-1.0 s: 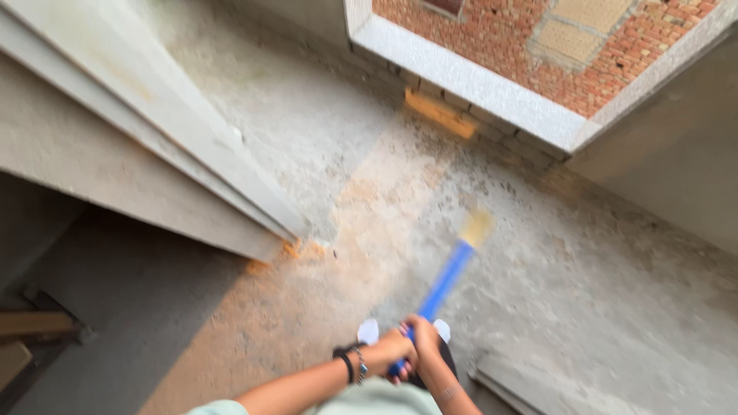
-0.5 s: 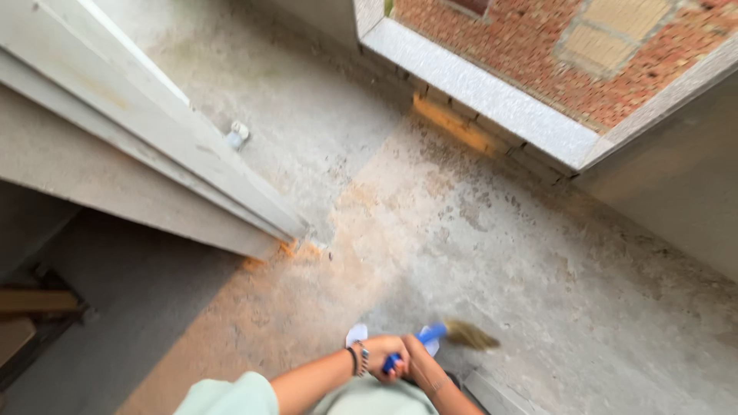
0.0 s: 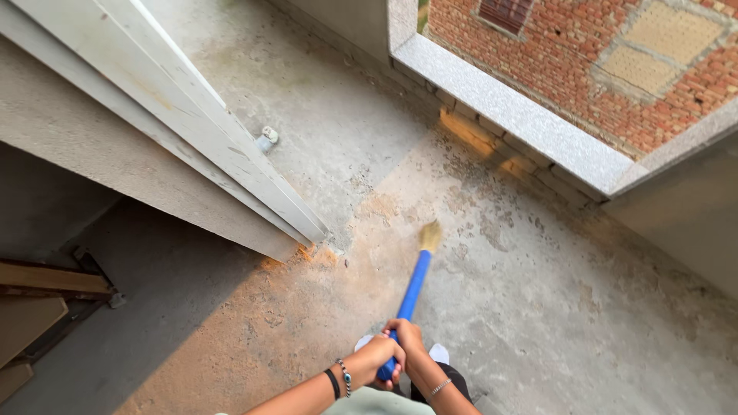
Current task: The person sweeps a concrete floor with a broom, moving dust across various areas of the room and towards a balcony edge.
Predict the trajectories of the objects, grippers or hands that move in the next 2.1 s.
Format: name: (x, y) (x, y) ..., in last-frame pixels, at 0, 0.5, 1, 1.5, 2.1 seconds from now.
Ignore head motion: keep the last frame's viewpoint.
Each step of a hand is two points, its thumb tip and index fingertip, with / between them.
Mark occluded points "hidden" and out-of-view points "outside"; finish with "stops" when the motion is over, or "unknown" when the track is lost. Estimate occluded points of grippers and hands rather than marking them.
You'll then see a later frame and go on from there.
blue-handled straw broom: (412, 296) (394, 320) (307, 342) (216, 399) (244, 369)
left hand: (401, 362)/(395, 355) (390, 383)/(386, 385) (331, 407)/(323, 410) (277, 401)/(280, 404) (298, 369)/(301, 367)
right hand: (386, 324)/(384, 329) (368, 356)/(368, 359) (313, 381)/(316, 385) outside (286, 390)/(292, 389)

